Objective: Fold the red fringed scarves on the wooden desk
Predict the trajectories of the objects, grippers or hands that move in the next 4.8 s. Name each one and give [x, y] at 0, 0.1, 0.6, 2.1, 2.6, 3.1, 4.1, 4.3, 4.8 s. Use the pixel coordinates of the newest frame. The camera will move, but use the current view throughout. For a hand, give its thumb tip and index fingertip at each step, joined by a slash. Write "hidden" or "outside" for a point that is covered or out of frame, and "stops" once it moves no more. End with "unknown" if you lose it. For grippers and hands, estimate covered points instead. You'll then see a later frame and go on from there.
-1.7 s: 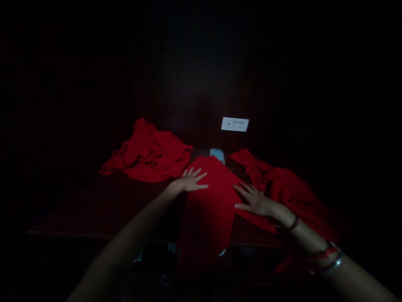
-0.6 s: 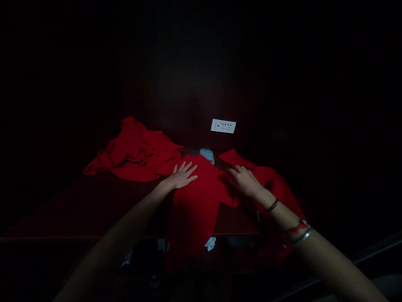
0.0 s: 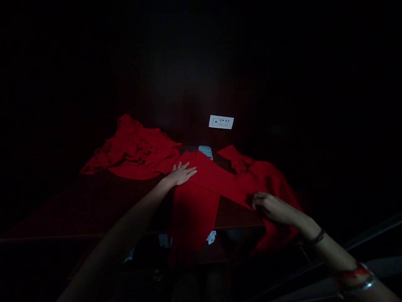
left hand: [196, 173]/[196, 167] [197, 174]/[198, 168] [198, 179]/[195, 167] [194, 184]/[192, 164] [188, 181]/[189, 165] [187, 180]/[188, 167] [195, 186]/[197, 173] [193, 184]/[194, 170] [181, 180]/[178, 171]
right hand: [263, 205]/[254, 211] [266, 206]/[254, 210] [208, 180]/[209, 171] [242, 166]/[239, 158] [234, 187]/[230, 172] [252, 182]/[245, 167] unknown

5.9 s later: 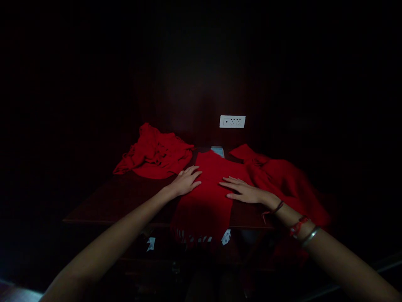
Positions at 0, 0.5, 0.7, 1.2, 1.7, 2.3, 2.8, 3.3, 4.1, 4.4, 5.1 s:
red fringed scarf: [211, 185] [214, 180] [215, 181] [213, 183] [214, 184] [217, 178] [214, 182] [213, 178] [213, 185] stops
left hand: [200, 182]/[202, 173] [207, 182]/[202, 166] [205, 180]/[202, 165] [197, 176]/[199, 161] [198, 170]/[201, 164] [209, 164]/[207, 147] [193, 175]/[201, 163] [201, 177]/[200, 167] [190, 174]/[198, 167] stops
right hand: [229, 196]/[220, 183] [247, 177]/[243, 175] [252, 176]/[244, 173] [241, 180]/[236, 180] [244, 191]/[236, 189] [243, 165]/[237, 163] [251, 187]/[241, 170] [278, 159]/[264, 152] [255, 180]/[253, 179] [256, 185]/[253, 177] [265, 159]/[263, 153]

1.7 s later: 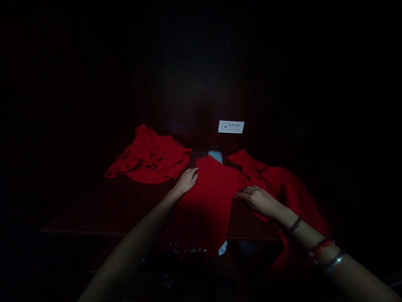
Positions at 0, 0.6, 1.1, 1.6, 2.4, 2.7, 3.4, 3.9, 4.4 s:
left hand: [196, 175]/[199, 169] [207, 169]/[206, 151] [190, 180]/[199, 168] [198, 182]/[198, 171] [188, 178]/[195, 171] [188, 177]/[196, 171] [189, 179]/[196, 173] [191, 174]/[192, 172] [192, 176]/[190, 175]
right hand: [243, 199]/[235, 196] [242, 172]/[236, 169] [250, 194]/[240, 177] [277, 167]/[263, 159] [254, 186]/[251, 185] [255, 193]/[251, 183] [264, 165]/[261, 160] [206, 160]/[207, 161] unknown

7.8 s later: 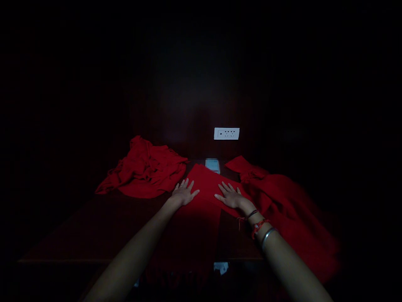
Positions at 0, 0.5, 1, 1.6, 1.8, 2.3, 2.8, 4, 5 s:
left hand: [199, 190]/[193, 181] [195, 192]/[184, 185] [194, 194]/[184, 186] [196, 189]/[194, 179] stops

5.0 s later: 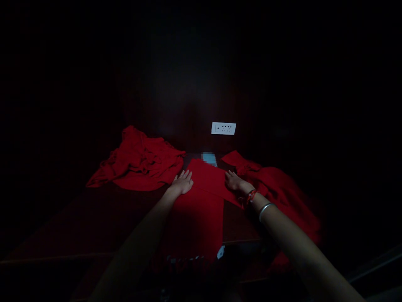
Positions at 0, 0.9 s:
right hand: [221, 179]/[223, 171] [199, 171]/[198, 166]

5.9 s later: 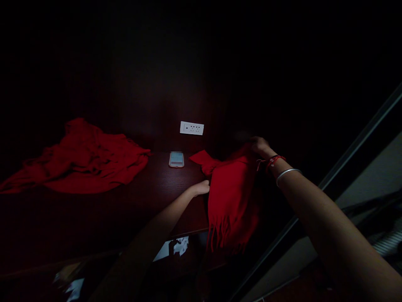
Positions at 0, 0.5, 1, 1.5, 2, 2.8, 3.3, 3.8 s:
red fringed scarf: [231, 191] [218, 183] [186, 192] [185, 190] [179, 191] [136, 177] [140, 192] [143, 193]
left hand: [220, 188]/[221, 188] [196, 162]/[198, 161] [156, 198]/[159, 190] [153, 185]/[154, 170] [137, 172]/[136, 167] [60, 166]/[78, 147] [158, 198]/[159, 186] [162, 205]/[163, 185]
right hand: [252, 148]/[249, 140] [245, 155]/[244, 146] [214, 171]/[213, 161] [214, 166]/[214, 156] [213, 168]/[213, 157] [202, 164]/[202, 153] [202, 178]/[202, 164] [196, 193]/[193, 183]

